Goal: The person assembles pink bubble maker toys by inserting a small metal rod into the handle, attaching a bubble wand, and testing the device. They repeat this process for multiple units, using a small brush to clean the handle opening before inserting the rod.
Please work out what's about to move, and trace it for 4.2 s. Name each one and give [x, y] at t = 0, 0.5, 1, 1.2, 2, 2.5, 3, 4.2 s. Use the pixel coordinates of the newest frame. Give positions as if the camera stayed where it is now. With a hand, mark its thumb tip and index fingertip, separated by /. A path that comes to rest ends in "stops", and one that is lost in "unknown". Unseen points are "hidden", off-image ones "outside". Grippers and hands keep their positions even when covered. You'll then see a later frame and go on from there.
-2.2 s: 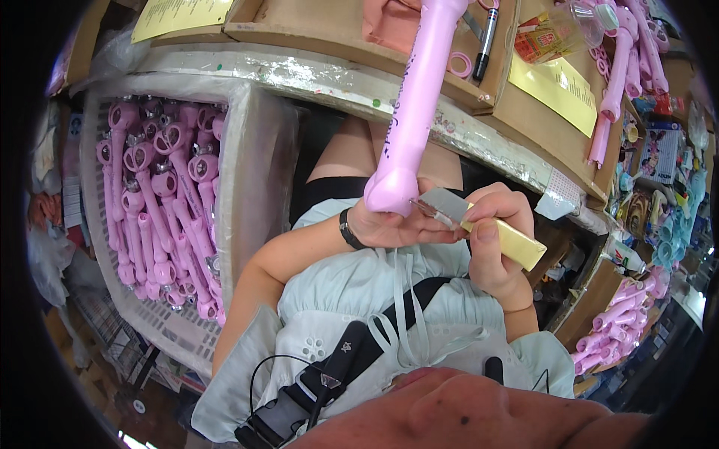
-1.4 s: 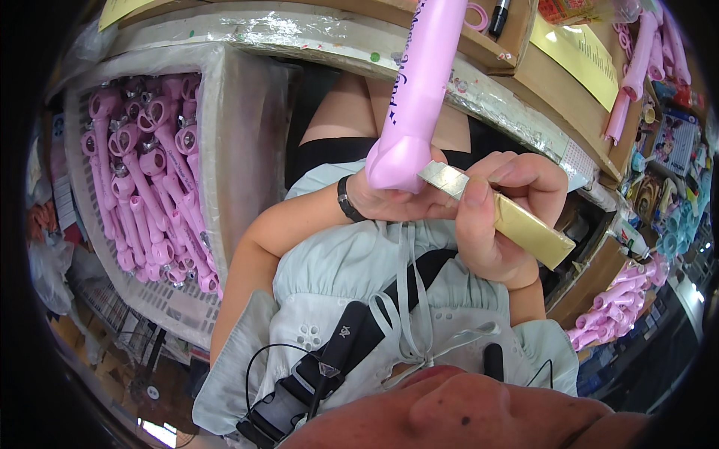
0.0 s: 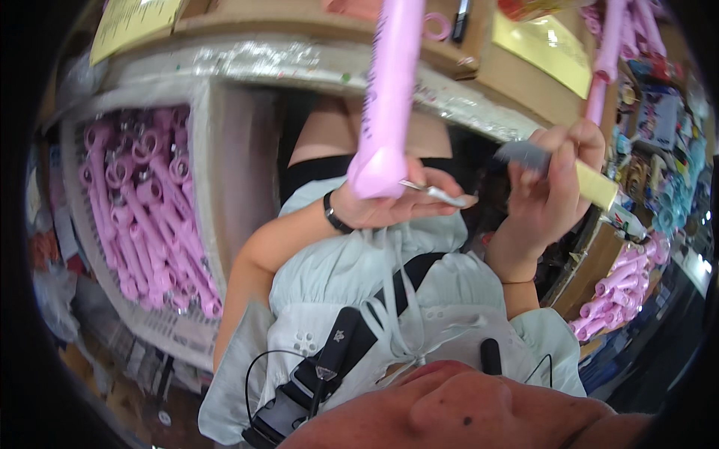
pink bubble wand toy: [393, 70] [398, 28] [386, 19] [382, 14] [342, 9] [350, 12] [374, 17] [374, 44]
blade with yellow handle: [562, 171] [552, 104] stops
small white screwdriver: [438, 194] [420, 192] [399, 183] [393, 184] [364, 188] [365, 184] [381, 188] [411, 189]
left hand: [387, 201]/[418, 183] [361, 192]/[386, 180] [343, 177]/[359, 169] [339, 174]/[354, 173] [324, 169]/[327, 180] [321, 164]/[329, 177] [335, 166]/[344, 176] [363, 185]/[395, 158]
right hand: [555, 149]/[563, 129] [591, 103]/[606, 99] [438, 14]/[429, 5] [484, 45]/[476, 34] [599, 86]/[602, 77] [599, 83]/[600, 87] [642, 77]/[640, 85] [400, 164]/[396, 153]

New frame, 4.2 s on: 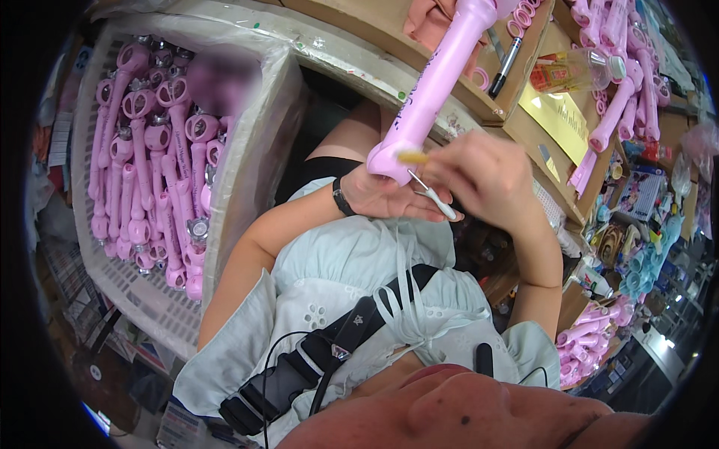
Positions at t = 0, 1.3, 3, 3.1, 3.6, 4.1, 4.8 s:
pink bubble wand toy: [440, 76] [435, 81] [438, 88] [445, 78] [466, 74] [454, 69] [454, 69]
yellow toothbrush: [433, 161] [433, 161] [449, 229] [449, 218] [453, 196] [484, 178] [478, 143]
clear plastic bottle with white cap: [573, 71] [573, 71] [573, 71] [573, 71] [573, 71] [573, 71] [555, 89]
left hand: [397, 182]/[426, 169] [385, 176]/[431, 163] [396, 188]/[421, 181] [397, 187]/[430, 173] [433, 186]/[446, 189] [456, 194]/[463, 189] [463, 174]/[471, 163]
right hand: [433, 173]/[436, 161] [437, 179]/[440, 168] [432, 228]/[447, 202] [445, 218]/[445, 194] [441, 203]/[441, 185] [516, 160]/[481, 136] [548, 97]/[567, 74]

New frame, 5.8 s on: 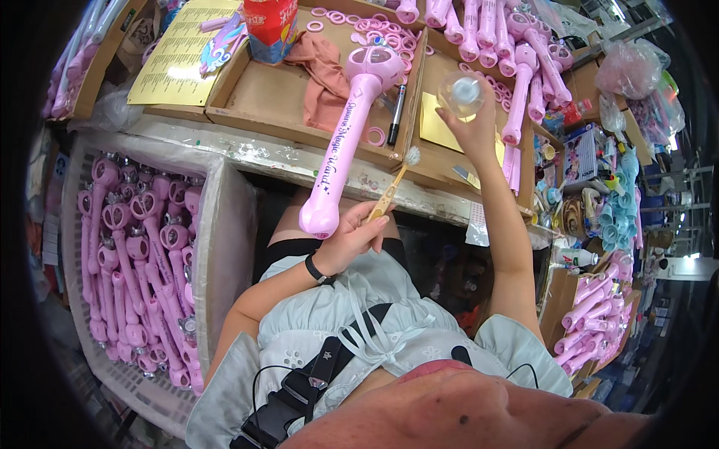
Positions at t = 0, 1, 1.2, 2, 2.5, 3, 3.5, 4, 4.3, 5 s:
pink bubble wand toy: [346, 137] [346, 137] [346, 137] [337, 138] [338, 136] [340, 136] [331, 133] [328, 135] stops
small white screwdriver: hidden [367, 241] [313, 249] [324, 246] [331, 245] [343, 235] [338, 234] [359, 219] [348, 212] [343, 208]
yellow toothbrush: [392, 189] [423, 189] [412, 192] [354, 210] [354, 205] [366, 238] [358, 251] [391, 224] [386, 210] [374, 207]
left hand: [383, 221]/[393, 210] [381, 243]/[387, 233] [326, 251]/[327, 230] [314, 229]/[348, 217] [320, 226]/[340, 209] [311, 220]/[344, 198] [303, 218]/[336, 195] [294, 217]/[330, 198] stops
right hand: [443, 108]/[469, 77] [424, 192]/[406, 192] [406, 206]/[397, 202] [323, 247]/[331, 192] [332, 235]/[335, 193] [344, 247]/[353, 226] [350, 247]/[354, 234] [368, 234]/[368, 227] [363, 221]/[363, 219] [360, 219]/[361, 208]

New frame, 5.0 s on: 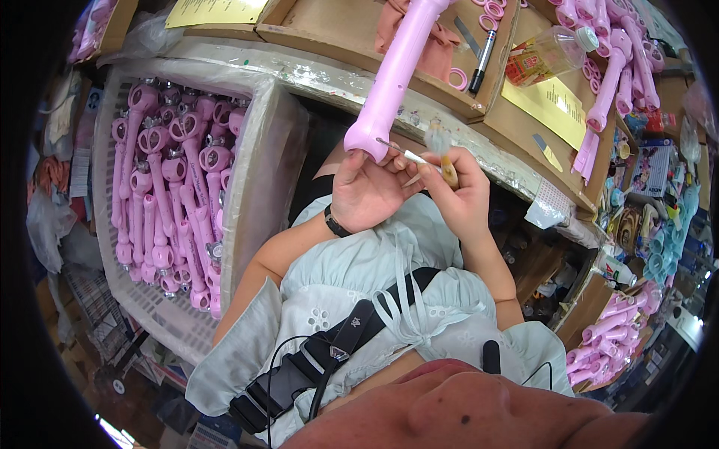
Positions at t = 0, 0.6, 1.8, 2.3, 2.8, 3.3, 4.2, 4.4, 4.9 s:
yellow toothbrush: [445, 161] [451, 160] [451, 144] [445, 158] [454, 117] [408, 124] [406, 127] [408, 129] [417, 110]
left hand: [353, 153]/[392, 143] [359, 148]/[396, 130] [365, 142]/[408, 124] [369, 144]/[412, 124] [367, 143]/[414, 125] [370, 147]/[416, 129] [372, 145]/[424, 129] stops
right hand: [426, 170]/[429, 158] [425, 164]/[426, 154] [425, 158]/[420, 152] [425, 162]/[430, 146] [465, 129]/[457, 114] [432, 111]/[428, 101] [432, 111]/[430, 101] [432, 114]/[429, 104] [431, 106]/[431, 98]

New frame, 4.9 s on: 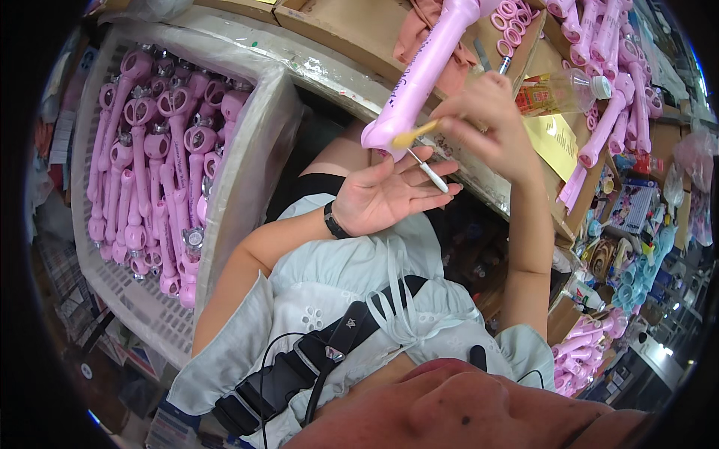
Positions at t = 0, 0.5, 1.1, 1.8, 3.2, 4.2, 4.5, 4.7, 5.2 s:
yellow toothbrush: [431, 127] [438, 112] [440, 113] [440, 117] [431, 137] [433, 129] [438, 117] [436, 124] [440, 119]

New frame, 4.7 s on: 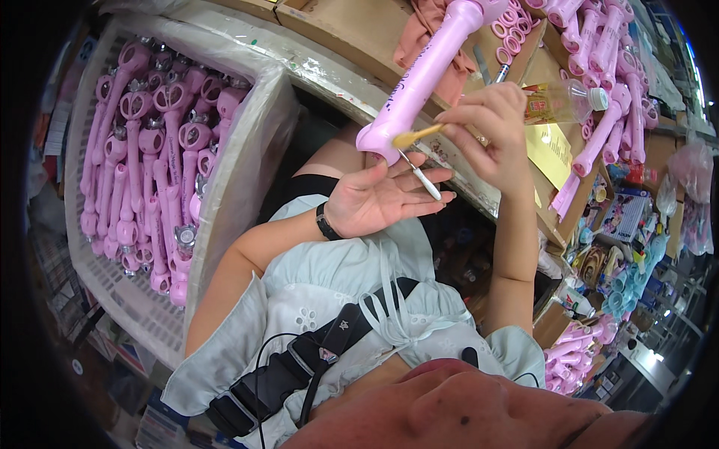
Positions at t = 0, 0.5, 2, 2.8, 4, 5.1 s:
yellow toothbrush: [434, 130] [438, 126] [435, 128] [441, 7] [349, 18] [349, 18]
left hand: [379, 159]/[427, 158] [378, 158]/[428, 157] [379, 160]/[428, 155] [389, 158]/[433, 157] [393, 151]/[436, 137] [380, 125]/[423, 134]
right hand: [445, 137]/[444, 127] [445, 134]/[445, 123] [441, 137]/[450, 129] [451, 34]/[452, 25] [434, 191]/[442, 170] [443, 191]/[450, 182]

